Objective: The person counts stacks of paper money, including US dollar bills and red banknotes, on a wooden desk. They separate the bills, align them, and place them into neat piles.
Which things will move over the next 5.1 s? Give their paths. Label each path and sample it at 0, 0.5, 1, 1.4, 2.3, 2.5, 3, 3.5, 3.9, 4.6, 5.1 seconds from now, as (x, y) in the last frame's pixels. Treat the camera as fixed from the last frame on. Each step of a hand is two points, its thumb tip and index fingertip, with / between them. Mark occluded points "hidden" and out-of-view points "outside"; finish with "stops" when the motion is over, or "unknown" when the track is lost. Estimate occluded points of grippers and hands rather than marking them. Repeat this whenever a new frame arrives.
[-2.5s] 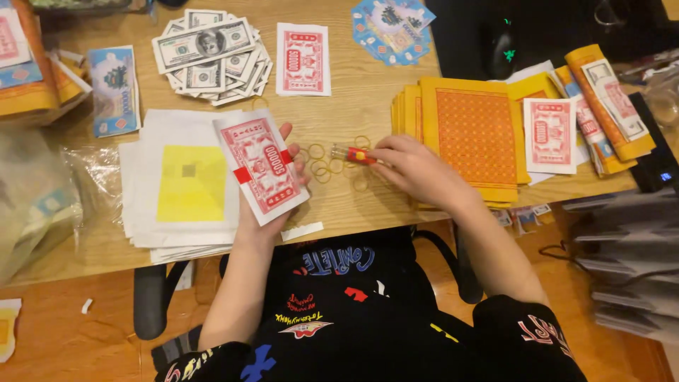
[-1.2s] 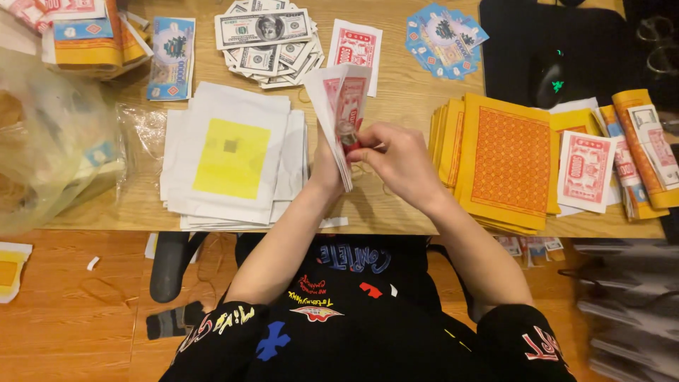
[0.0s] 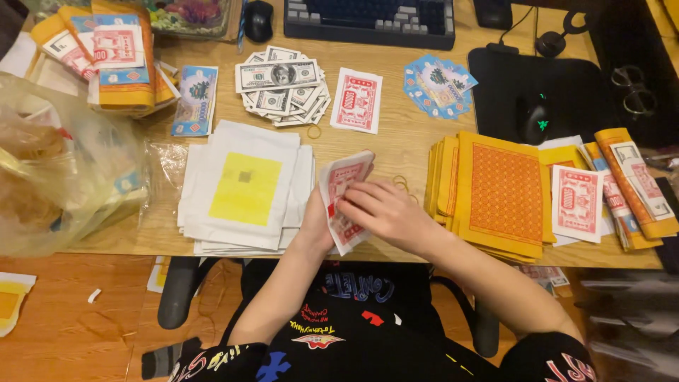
red lighter: hidden hidden (347, 202) hidden hidden hidden hidden hidden hidden hidden (343, 217)
left hand: (342, 170)/(369, 155) (345, 175)/(365, 163) (328, 162)/(366, 155) (333, 169)/(366, 162) (312, 172)/(359, 167) (305, 167)/(352, 172) (325, 180)/(370, 188) (318, 183)/(369, 184) (320, 182)/(373, 179) (326, 178)/(371, 166) (310, 179)/(354, 167)
right hand: (351, 209)/(343, 202) (357, 210)/(353, 207) (348, 215)/(352, 197) (352, 222)/(347, 218) (355, 209)/(345, 209) (346, 211)/(343, 208) (360, 229)/(357, 226) (351, 220)/(354, 211) (346, 223)/(341, 216) (354, 218)/(349, 218) (347, 225)/(347, 214)

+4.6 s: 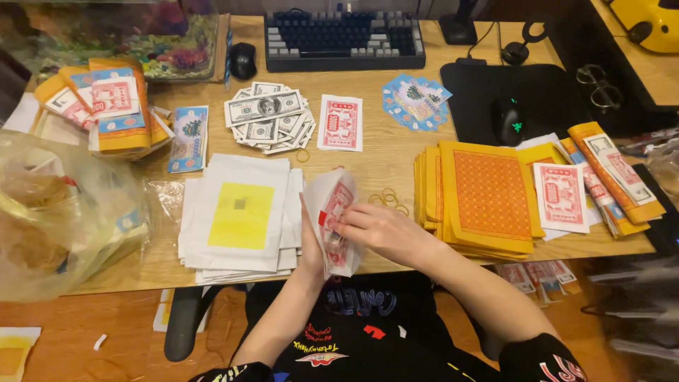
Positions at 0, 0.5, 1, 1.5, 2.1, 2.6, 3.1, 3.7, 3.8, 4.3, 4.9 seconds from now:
red banknote stack with red band: (334, 221) (332, 222) (324, 218) (335, 224) (325, 218) (318, 217) (337, 228) (343, 200) (352, 189) (303, 169) (365, 174)
red lighter: hidden (334, 232) (325, 226) (326, 226) (327, 226) (321, 222) (330, 213) (340, 204) (342, 204) (357, 210) hidden
left hand: (312, 195)/(350, 180) (301, 200)/(342, 185) (276, 182)/(337, 170) (305, 188)/(353, 200) (294, 191)/(340, 200) (295, 194)/(340, 196) (308, 209)/(309, 166) (319, 194)/(340, 198) (324, 200)/(345, 196) (288, 183)/(285, 184) (345, 186)/(341, 179)
right hand: (345, 232)/(341, 233) (339, 239)/(338, 229) (330, 235)/(328, 230) (338, 240)/(335, 239) (328, 234)/(330, 224) (323, 226)/(321, 221) (333, 232)/(333, 220) (336, 221)/(340, 202) (341, 214)/(345, 197) (353, 215)/(353, 202) (381, 191)/(377, 173)

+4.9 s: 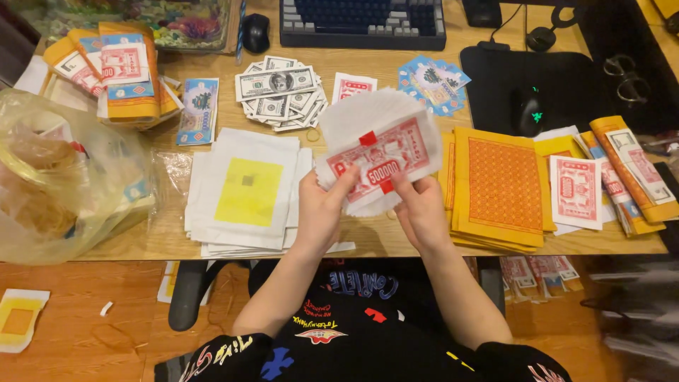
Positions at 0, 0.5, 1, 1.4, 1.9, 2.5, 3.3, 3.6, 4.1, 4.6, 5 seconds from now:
red banknote stack with red band: (380, 156) (394, 167) (393, 170) (394, 173) (393, 176) (387, 200) (349, 198) stops
thin batch of red banknotes: hidden hidden hidden hidden hidden (373, 174) (423, 145) (403, 143) (404, 138) (404, 137) (374, 114)
left hand: (360, 167)/(355, 160) (339, 145)/(343, 135) (342, 147)/(350, 144) (339, 149)/(335, 139) (349, 151)/(345, 134) (368, 208)/(379, 196) (341, 187)/(317, 135) (376, 151)/(365, 106) (382, 143)/(383, 130) (388, 144)/(389, 131) (369, 116)/(368, 112)
right hand: (395, 175)/(392, 156) (397, 174)/(405, 155) (396, 177)/(403, 155) (399, 179)/(403, 155) (398, 180)/(403, 156) (461, 197)/(411, 166) (422, 152)/(430, 138) (405, 154)/(409, 138) (407, 150)/(411, 129) (411, 143)/(411, 129) (397, 132)/(404, 124)

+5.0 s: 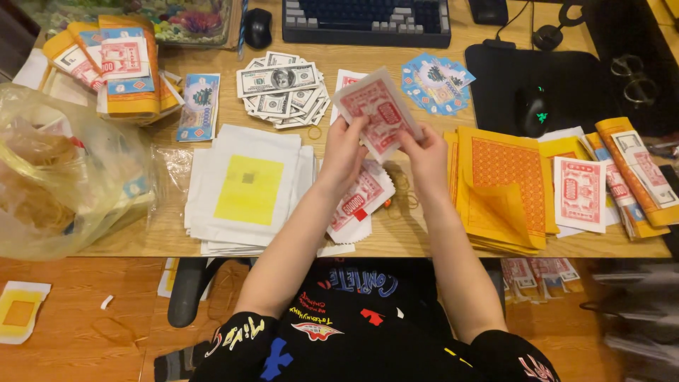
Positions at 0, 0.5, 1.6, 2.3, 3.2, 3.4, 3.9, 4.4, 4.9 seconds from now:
thin batch of red banknotes: (377, 114) (427, 54) (363, 96) (362, 91) stops
fanned pile of US dollar bills: (281, 90) (281, 90) (281, 90) (281, 90) (261, 79) stops
small stack of red banknotes: (347, 90) (356, 97) stops
left hand: (371, 115)/(371, 111) (377, 140)/(365, 132) (375, 143)/(371, 134) (359, 126)/(366, 108) (305, 102)/(308, 71) (326, 98)/(330, 82) (355, 214)/(346, 210) (351, 223)/(347, 217) (351, 223)/(349, 216)
right hand: (399, 131)/(406, 123) (444, 61)/(453, 56) (395, 84)/(394, 76) (410, 90)/(413, 78) (376, 90)/(377, 81) (360, 99)/(361, 95) (365, 104)/(364, 96) (345, 174)/(345, 148) (343, 186)/(354, 175)

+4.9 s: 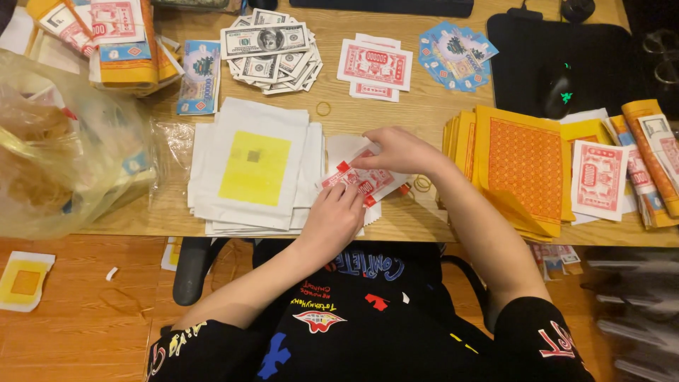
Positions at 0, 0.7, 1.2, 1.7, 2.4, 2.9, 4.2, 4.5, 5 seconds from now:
red banknote stack with red band: (359, 178) (356, 182) (380, 150) (407, 150) (411, 153) (412, 153) (380, 163) (378, 158) (356, 158)
thin batch of red banknotes: hidden hidden hidden hidden hidden hidden (439, 108) (418, 96) (363, 111)
left hand: (362, 207)/(359, 199) (363, 209)/(363, 197) (375, 152)/(363, 162) (361, 126)/(363, 120) (359, 126)/(357, 111) (378, 135)/(381, 117) (372, 168)/(377, 155) (374, 164)/(376, 148) (356, 157)/(358, 144)
right hand: (355, 168)/(366, 157) (371, 185)/(372, 174) (394, 164)/(405, 129) (404, 152)/(408, 134) (408, 156)/(410, 138) (409, 160)/(414, 137) (448, 103)/(457, 96) (414, 99)/(420, 89) (389, 138)/(391, 115)

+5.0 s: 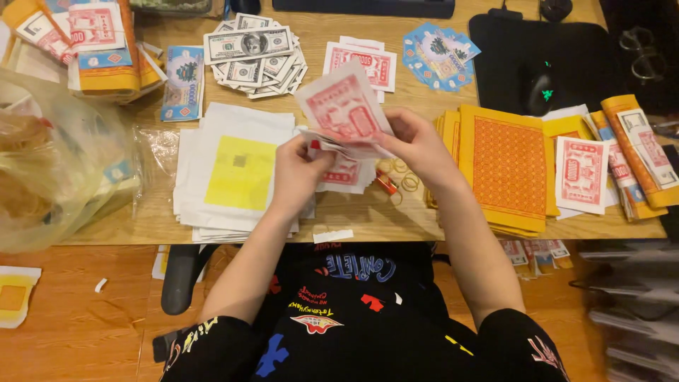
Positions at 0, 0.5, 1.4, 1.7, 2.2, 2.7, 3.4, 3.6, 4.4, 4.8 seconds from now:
red banknote stack with red band: (342, 157) (288, 119) (331, 122) (367, 147) (372, 157) (369, 163) (383, 163) (385, 183) (343, 167) (271, 128)
thin batch of red banknotes: (345, 109) (364, 57) (356, 65) stops
thin batch of red banknotes: hidden hidden hidden hidden hidden hidden (369, 130) (373, 138) (385, 132) (386, 43)
left hand: (340, 156)/(341, 142) (281, 120)/(279, 120) (319, 120)/(318, 122) (316, 126)/(321, 116) (326, 129)/(331, 125) (333, 129)/(334, 119) (372, 180)/(376, 153) (363, 184)/(378, 169) (331, 170)/(334, 155) (265, 121)/(260, 131)
right hand: (372, 136)/(374, 113) (387, 59)/(390, 50) (340, 124)/(339, 106) (373, 141)/(372, 125) (377, 153)/(377, 136) (375, 159)/(375, 143) (382, 162)/(386, 149) (452, 151)/(401, 121) (427, 121)/(423, 114) (409, 36)/(408, 36)

